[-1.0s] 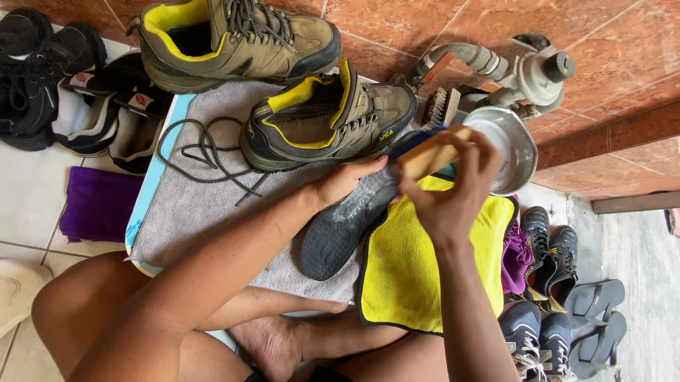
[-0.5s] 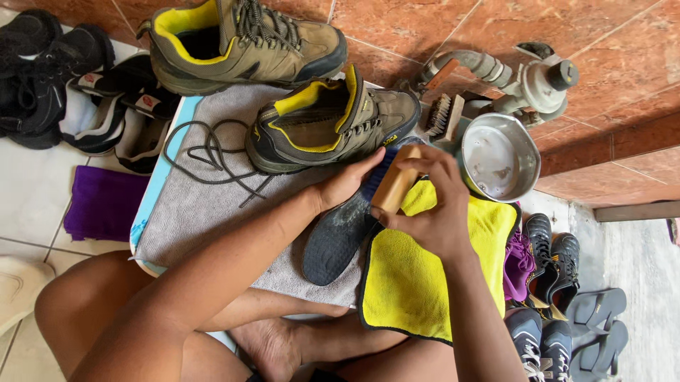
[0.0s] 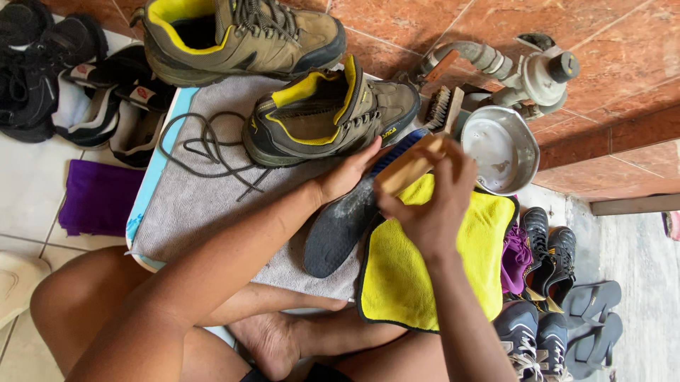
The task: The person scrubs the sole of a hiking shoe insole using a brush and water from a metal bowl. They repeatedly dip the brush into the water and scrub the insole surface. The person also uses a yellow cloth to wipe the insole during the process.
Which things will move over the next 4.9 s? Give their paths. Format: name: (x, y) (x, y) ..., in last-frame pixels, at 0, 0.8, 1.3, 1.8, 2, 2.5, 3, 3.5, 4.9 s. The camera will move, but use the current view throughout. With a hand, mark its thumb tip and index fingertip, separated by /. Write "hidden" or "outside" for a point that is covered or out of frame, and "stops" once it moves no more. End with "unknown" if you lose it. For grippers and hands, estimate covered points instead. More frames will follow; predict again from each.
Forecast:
dark grey shoe insole: (362, 204) (374, 204) (378, 194) (371, 196) (372, 202) (389, 191) (402, 172) (405, 172) (388, 171)
wooden brush with blue bristles: (407, 163) (425, 184) (403, 196) (365, 227) (403, 193) (436, 181) (385, 208) (375, 202) (346, 226)
left hand: (383, 141)/(408, 148) (378, 160)/(409, 162) (385, 180)/(406, 190) (376, 162)/(390, 170) (384, 164)/(401, 173) (379, 171)/(399, 179) (375, 176)/(391, 187) (384, 163)/(400, 186) (381, 151)/(419, 171)
right hand: (378, 198)/(417, 165) (391, 205)/(438, 179) (376, 221)/(427, 186) (359, 248)/(384, 204) (374, 222)/(413, 184) (402, 190)/(459, 168) (372, 229)/(403, 195) (363, 225)/(388, 193) (335, 259)/(359, 226)

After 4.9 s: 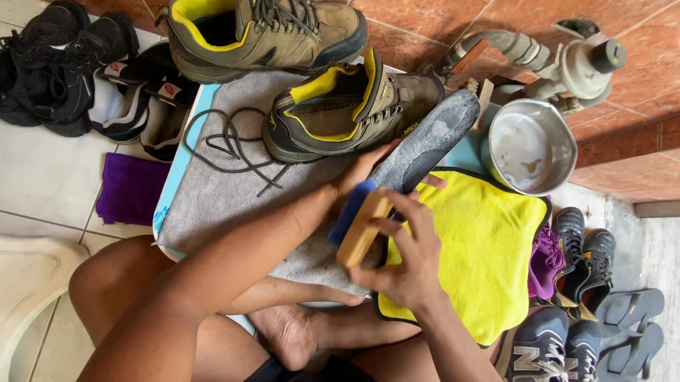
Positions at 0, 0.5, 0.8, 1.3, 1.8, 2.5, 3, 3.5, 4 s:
dark grey shoe insole: (404, 167) (400, 174) (430, 157) (424, 164) (429, 154) (432, 158) (427, 158) (423, 159) (417, 170)
wooden brush with blue bristles: (359, 224) (379, 216) (401, 198) (420, 198) (415, 193) (388, 198) (389, 202) (374, 211) (428, 223)
left hand: (397, 146)/(437, 167) (402, 150)/(425, 161) (405, 167)/(429, 183) (401, 169)/(418, 182) (405, 154)/(423, 166) (398, 157)/(415, 172) (397, 154)/(414, 168) (403, 145)/(429, 164) (401, 142)/(429, 152)
right hand: (347, 257)/(372, 224) (366, 244)/(393, 215) (373, 229)/(407, 203) (400, 221)/(437, 190) (385, 226)/(418, 195) (364, 230)/(394, 194) (360, 232)/(397, 195) (358, 242)/(387, 209) (411, 258)/(453, 195)

